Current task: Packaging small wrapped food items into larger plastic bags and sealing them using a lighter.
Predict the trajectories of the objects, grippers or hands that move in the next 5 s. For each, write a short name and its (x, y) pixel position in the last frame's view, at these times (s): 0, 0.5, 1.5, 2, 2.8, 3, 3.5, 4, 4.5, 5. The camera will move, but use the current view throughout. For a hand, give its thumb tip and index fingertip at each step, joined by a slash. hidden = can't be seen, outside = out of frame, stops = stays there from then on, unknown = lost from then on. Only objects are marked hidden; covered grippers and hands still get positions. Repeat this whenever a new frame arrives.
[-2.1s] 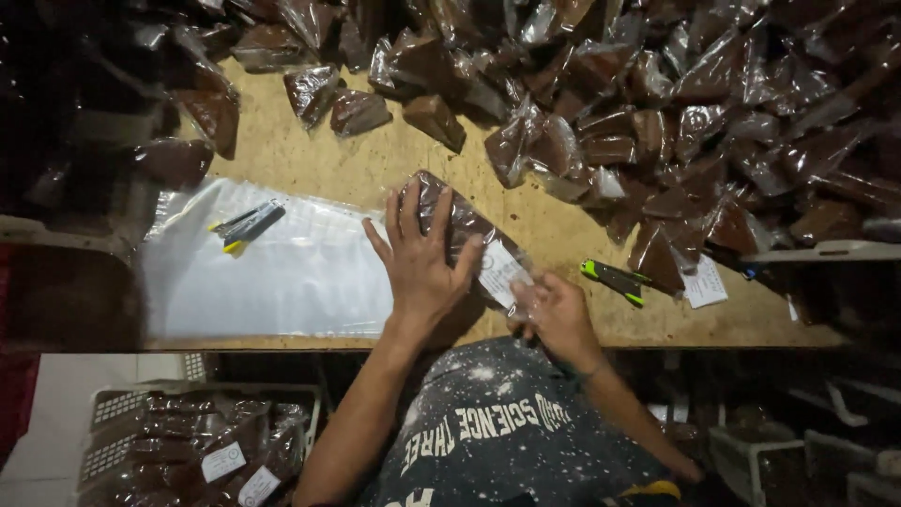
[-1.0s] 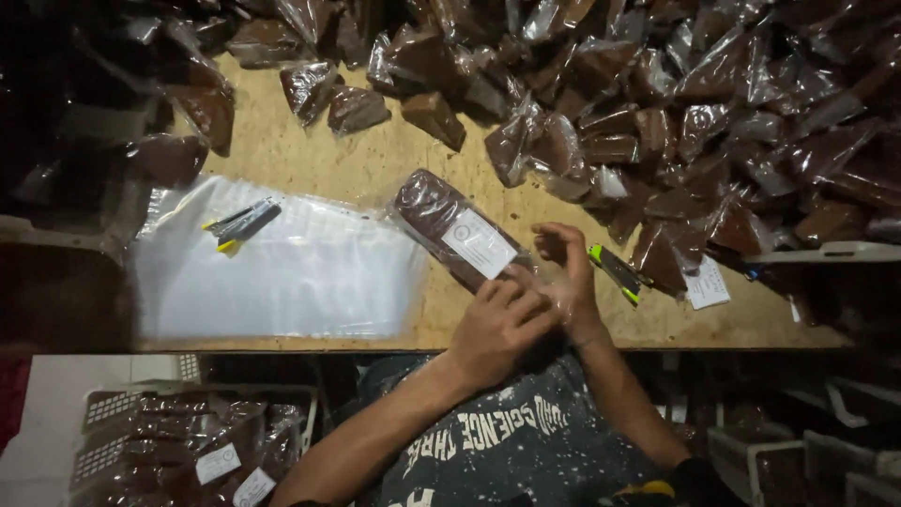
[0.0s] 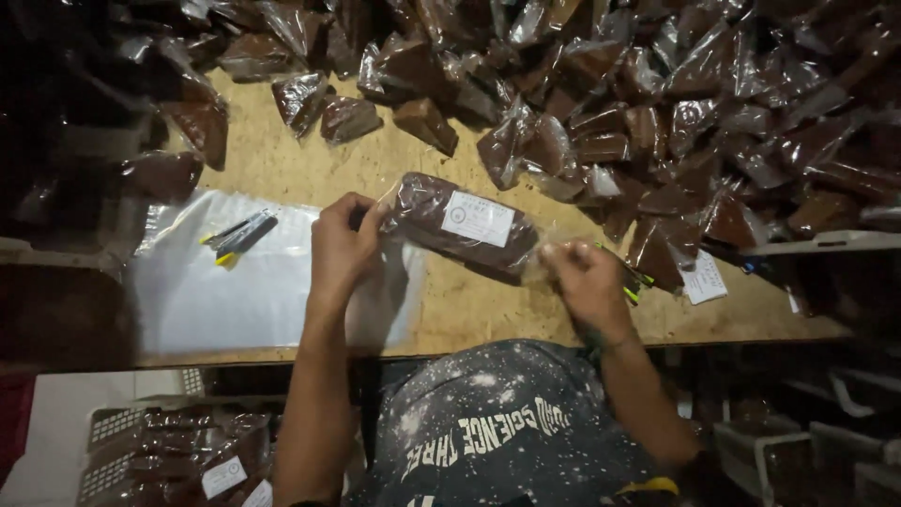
labeled clear bag of brown wedges: (462, 225) (477, 247) (473, 252) (472, 257) (468, 262) (472, 244) (478, 232) (469, 222) (446, 221) (419, 194)
left hand: (385, 203)/(383, 212) (403, 243)/(400, 263) (403, 268)/(397, 271) (392, 282)/(379, 270) (418, 299)/(408, 240) (418, 278)/(407, 209) (479, 217)/(448, 173) (473, 219)/(459, 159) (471, 212)/(424, 170) (412, 82)/(393, 47)
right hand: (539, 248)/(543, 259) (538, 238)/(548, 243) (563, 250)/(573, 223) (569, 261)/(580, 218) (522, 292)/(548, 293) (538, 275)/(563, 291) (503, 256)/(520, 268) (502, 272)/(519, 275) (484, 290)/(487, 256) (490, 167)/(512, 114)

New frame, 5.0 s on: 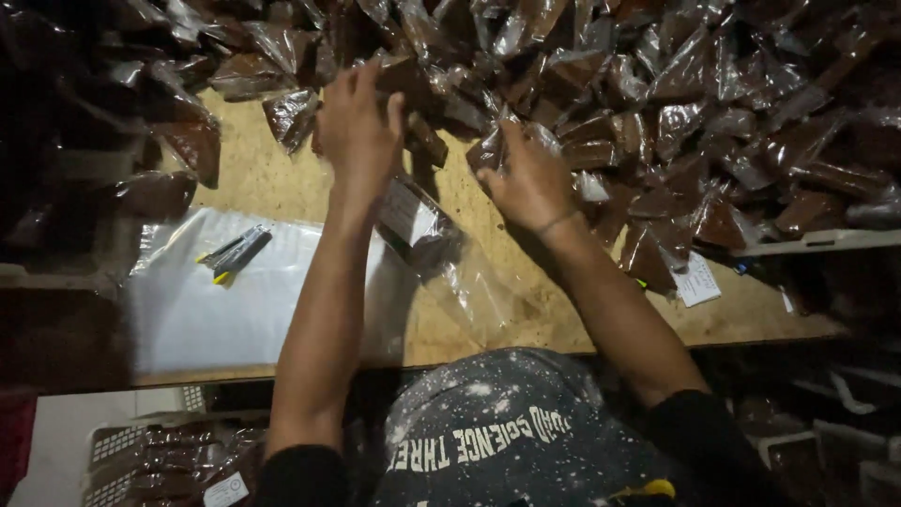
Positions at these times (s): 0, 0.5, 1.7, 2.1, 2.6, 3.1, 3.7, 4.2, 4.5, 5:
labeled clear bag of brown wedges: (408, 218) (408, 218) (408, 218) (408, 218) (408, 218) (395, 204) (377, 180) (392, 204) (408, 224) (418, 228)
wrapped brown wedge: (394, 87) (420, 152) (475, 281) (478, 303) (480, 278) (509, 234) (486, 289) (463, 269) (464, 277) (467, 269)
wrapped brown wedge: (491, 155) (532, 201) (545, 303) (525, 342) (501, 291) (523, 242) (511, 292) hidden hidden hidden
left hand: (397, 94)/(377, 60) (450, 174)/(424, 138) (448, 239)/(523, 224) (465, 267)/(502, 255) (474, 272)/(478, 230) (493, 303)/(477, 253) (441, 291)/(449, 263) (488, 297)/(495, 266) (498, 320)/(512, 286) (508, 318)/(507, 299)
right hand: (477, 175)/(497, 122) (527, 219)/(539, 168) (574, 261)/(554, 264) (521, 350)/(526, 323) (498, 305)/(506, 269) (514, 257)/(522, 207) (490, 318)/(508, 263) (488, 293)/(475, 261) (489, 303)/(516, 260) (486, 284)/(489, 240)

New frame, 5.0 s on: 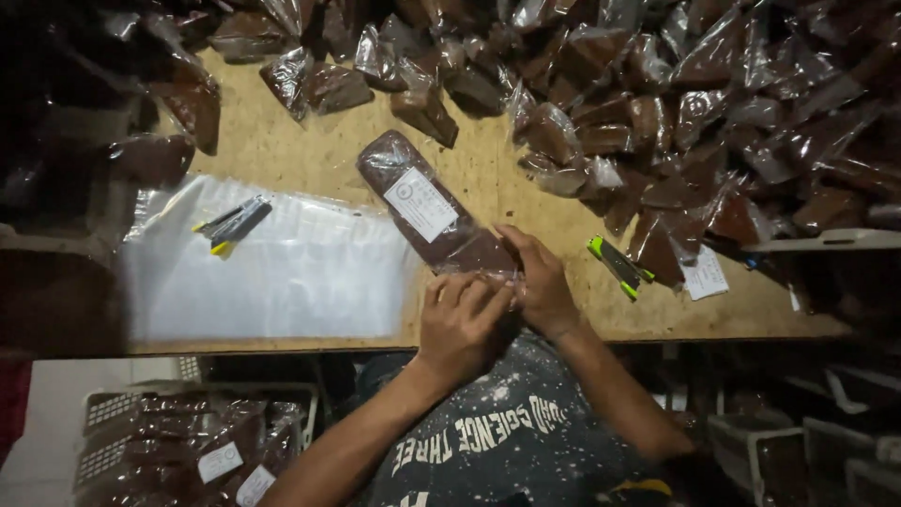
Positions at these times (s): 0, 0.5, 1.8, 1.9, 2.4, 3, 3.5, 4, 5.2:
labeled clear bag of brown wedges: (431, 211) (454, 209) (518, 262) (521, 261) (528, 263) (535, 268) (537, 254) (532, 276) (509, 299)
left hand: (516, 309)/(516, 289) (543, 308)/(546, 297) (518, 216)/(535, 211) (523, 212)/(537, 218) (521, 235)/(530, 210) (523, 230)/(537, 229) (562, 283)/(549, 223) (514, 270)/(514, 261) (521, 289)/(523, 280)
right hand: (494, 272)/(500, 228) (505, 272)/(509, 237) (539, 271)/(546, 250) (539, 297)/(541, 287) (566, 296)/(525, 253) (546, 311)/(526, 284) (548, 237)/(551, 193) (624, 204)/(653, 235) (733, 169)/(828, 145)

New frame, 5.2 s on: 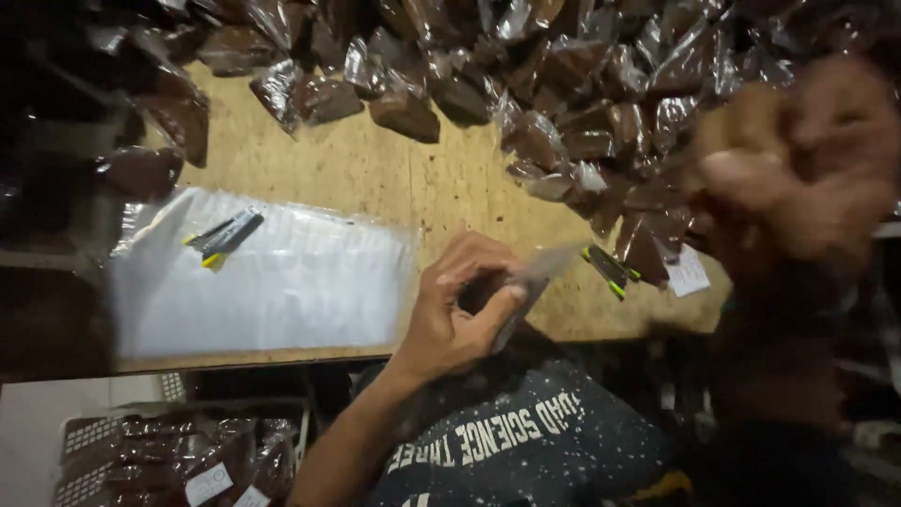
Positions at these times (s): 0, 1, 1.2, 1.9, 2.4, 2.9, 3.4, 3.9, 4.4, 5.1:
labeled clear bag of brown wedges: (510, 293) (514, 291) (516, 295) (524, 294) (545, 293) (550, 297) (527, 306) (372, 412) hidden hidden
green and black stapler: (610, 269) (610, 269) (608, 264) (606, 256) (667, 204) (623, 255) (649, 224) (579, 251) (584, 263) (596, 260)
left hand: (519, 283)/(521, 275) (523, 267)/(517, 246) (529, 267)/(504, 228) (527, 257)/(527, 260) (544, 261)/(543, 266) (578, 270)/(569, 264) (548, 362)/(534, 282) (396, 458)/(363, 388) (354, 258)/(340, 241) (125, 41)/(113, 88)
right hand: (714, 162)/(797, 138) (546, 270)/(537, 271) (556, 247)/(555, 232) (590, 275)/(615, 256) (701, 195)/(668, 178) (655, 218)/(607, 234) (716, 175)/(655, 180) (545, 235)/(556, 219) (558, 240)/(562, 227) (559, 156)/(580, 106)

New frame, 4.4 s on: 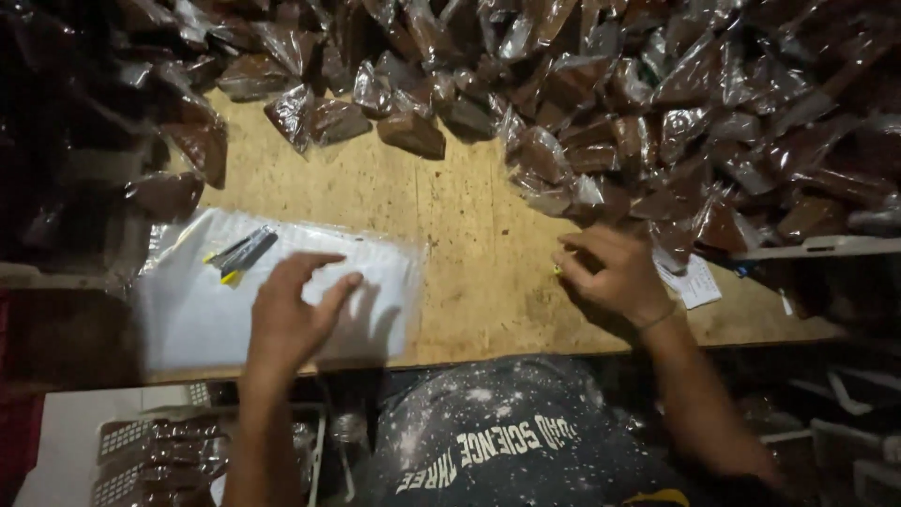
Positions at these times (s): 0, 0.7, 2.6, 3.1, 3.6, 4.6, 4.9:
left hand: (356, 278)/(344, 261) (146, 78)/(136, 120) outside unknown
right hand: (557, 256)/(561, 244) (558, 173)/(578, 123) (623, 34)/outside (626, 34)/outside (623, 37)/outside (690, 45)/(673, 8) (682, 49)/(675, 3)

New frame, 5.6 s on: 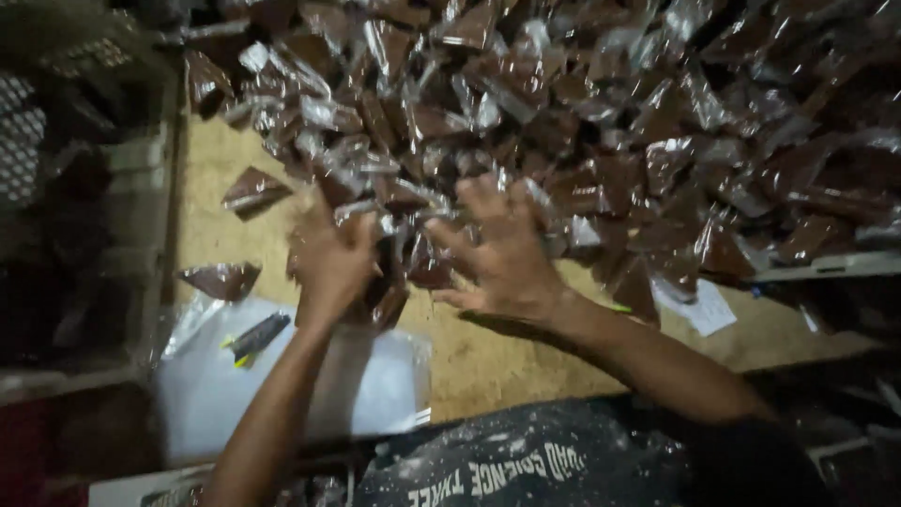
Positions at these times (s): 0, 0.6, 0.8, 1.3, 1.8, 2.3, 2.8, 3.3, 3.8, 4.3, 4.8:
stack of clear plastic bags: (289, 373) (289, 373) (289, 373) (289, 373) (289, 373) (287, 373) (301, 354) (252, 324) (256, 324) (251, 332) (251, 332)
yellow and grey stapler: (258, 338) (258, 338) (258, 338) (258, 338) (258, 338) (258, 338) (268, 315) (251, 286) stops
wrapped brown wedge: (222, 279) (194, 270) (250, 232) hidden hidden hidden hidden hidden hidden hidden hidden
single clear plastic bag: hidden hidden hidden hidden hidden hidden hidden hidden (301, 357) (431, 356) (459, 377)
left hand: (367, 211)/(315, 193) (264, 205)/(196, 201) (287, 172)/(248, 164) (337, 214)/(315, 177) (301, 358)/(265, 355) (200, 385)/(146, 419) (208, 338)/(184, 353) (292, 335)/(251, 332) (284, 349)/(282, 351) (452, 339)/(440, 327) (475, 388)/(455, 365)
right hand: (439, 285)/(437, 209) (422, 298)/(405, 251) (372, 298)/(357, 253) (411, 259)/(402, 244) (426, 311)/(415, 300) (296, 328)/(265, 284) (341, 288)/(330, 281) (466, 316)/(457, 306) (331, 311)/(323, 280) (430, 331)/(433, 300) (449, 351)/(444, 315)

